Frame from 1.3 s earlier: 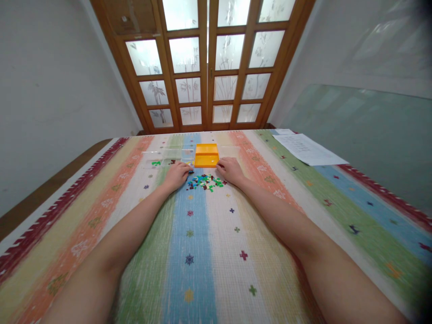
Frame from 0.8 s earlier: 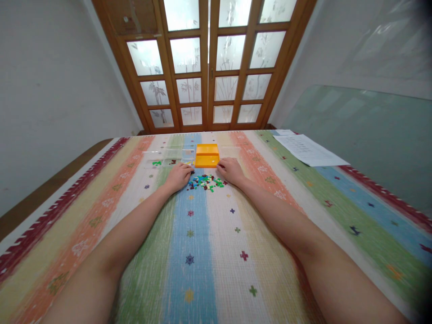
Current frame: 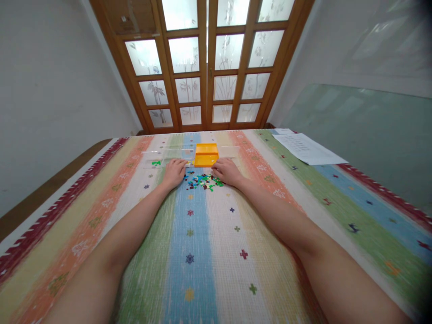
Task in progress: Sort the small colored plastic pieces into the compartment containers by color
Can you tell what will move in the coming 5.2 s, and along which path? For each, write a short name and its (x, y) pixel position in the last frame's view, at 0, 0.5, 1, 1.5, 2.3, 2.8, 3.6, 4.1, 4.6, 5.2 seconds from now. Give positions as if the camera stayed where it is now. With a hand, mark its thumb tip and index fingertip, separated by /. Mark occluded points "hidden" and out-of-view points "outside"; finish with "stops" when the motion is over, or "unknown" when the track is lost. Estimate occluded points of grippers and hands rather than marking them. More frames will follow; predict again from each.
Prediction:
small blue plastic piece: hidden hidden hidden hidden hidden hidden hidden (213, 175) (215, 168) (226, 157)
left hand: (185, 168)/(190, 164) (188, 170)/(191, 165) (191, 173)/(196, 168) (192, 174)/(197, 170) (193, 174)/(197, 170) (196, 177)/(201, 174) stops
right hand: (214, 170)/(213, 171) (212, 175)/(207, 177) (211, 177)/(205, 178) (209, 177)/(205, 178) (209, 174)/(204, 173) (214, 166)/(209, 160) (217, 174)/(215, 175) (215, 177)/(213, 178) (217, 169)/(215, 170) (229, 158)/(226, 158)

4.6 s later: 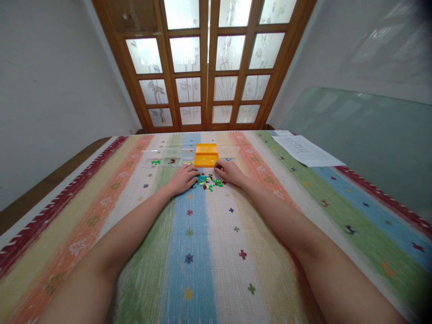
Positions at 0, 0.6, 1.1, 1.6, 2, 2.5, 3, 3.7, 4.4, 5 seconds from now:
small blue plastic piece: (215, 168) (226, 157) (229, 157) hidden hidden hidden hidden hidden hidden hidden
left hand: (198, 178)/(203, 176) (198, 179)/(203, 175) (198, 178)/(203, 176) (198, 178)/(202, 175) (198, 179)/(202, 175) (197, 178)/(202, 175) (198, 179)/(203, 176) (197, 177)/(201, 174) (196, 176)/(200, 174) (178, 165)/(181, 166)
right hand: (217, 169)/(215, 170) (229, 159)/(226, 158) (231, 157)/(227, 155) (234, 153)/(233, 155) (234, 154)/(234, 157) (225, 161)/(223, 162) (214, 178)/(214, 178) (216, 168)/(215, 168) (216, 170)/(215, 171) (212, 169)/(212, 170)

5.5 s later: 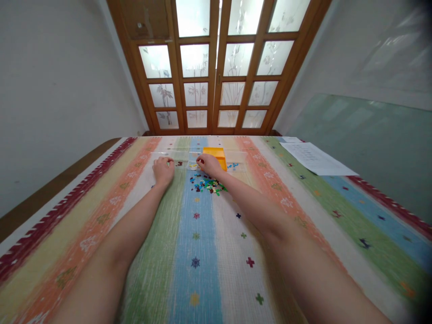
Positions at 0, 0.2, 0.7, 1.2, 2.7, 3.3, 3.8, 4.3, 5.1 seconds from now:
small green plastic piece: hidden hidden hidden hidden (199, 184) (179, 162) (159, 160) hidden hidden
left hand: (171, 162)/(173, 163) (169, 163)/(171, 163) (171, 165)/(172, 165) (171, 165)/(172, 165) (197, 186)/(199, 186) (178, 163)/(179, 163) (158, 159)/(159, 160) (200, 183)/(199, 184) (198, 178)/(198, 178)
right hand: (199, 162)/(198, 163) (203, 163)/(201, 164) (229, 169)/(228, 168) (229, 170)/(229, 170) (226, 170)/(225, 171) stops

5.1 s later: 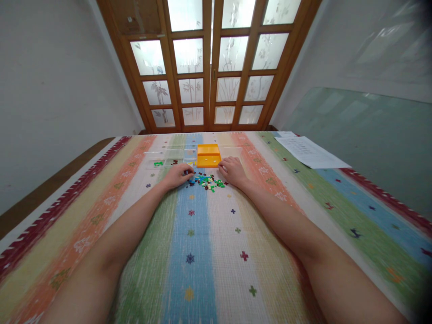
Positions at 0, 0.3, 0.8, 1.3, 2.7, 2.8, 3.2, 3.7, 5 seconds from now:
small green plastic piece: (194, 174) (169, 158) (151, 159) hidden hidden hidden hidden hidden hidden
left hand: (192, 175)/(193, 175) (169, 159)/(170, 158) (149, 160)/(149, 157) (184, 172)/(186, 172) (176, 165)/(178, 164) (172, 163)/(174, 161) (177, 165)/(180, 163) (189, 174)/(193, 173) (186, 174)/(186, 174)

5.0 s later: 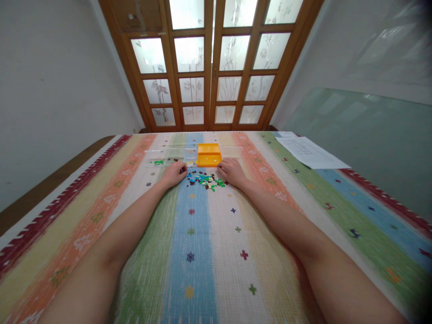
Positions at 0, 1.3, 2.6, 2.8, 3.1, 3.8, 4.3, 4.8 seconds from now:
small blue plastic piece: hidden (207, 172) (230, 160) hidden hidden hidden hidden hidden
small dark red plastic piece: hidden hidden hidden hidden (190, 174) (185, 165) (169, 159) hidden
left hand: (186, 173)/(186, 173) (206, 174)/(205, 175) (187, 172)/(191, 172) (188, 172)/(192, 173) (189, 174)/(192, 174) (184, 167)/(184, 166) (169, 160)/(170, 158) (182, 165)/(184, 165)
right hand: (218, 169)/(218, 170) (209, 174)/(209, 176) (232, 159)/(231, 163) (230, 160)/(229, 163) (228, 161)/(228, 164) (226, 161)/(226, 165) stops

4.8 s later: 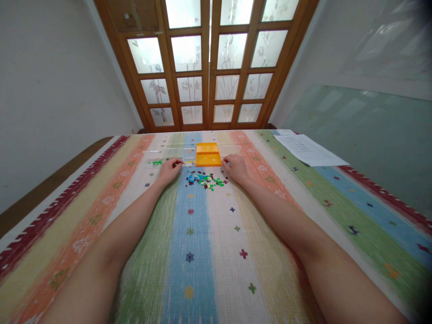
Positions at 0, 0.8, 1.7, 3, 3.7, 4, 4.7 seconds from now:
small blue plastic piece: hidden hidden (209, 180) (232, 158) hidden hidden hidden
left hand: (180, 165)/(183, 165) (188, 174)/(193, 174) (188, 174)/(189, 174) (191, 172)/(194, 173) (198, 178)/(202, 177) (196, 176)/(201, 175) (195, 173)/(199, 173)
right hand: (224, 162)/(223, 164) (223, 162)/(223, 165) (211, 181)/(210, 182) (233, 157)/(232, 157) (226, 160)/(225, 161) (224, 162)/(222, 163) (213, 173)/(210, 173)

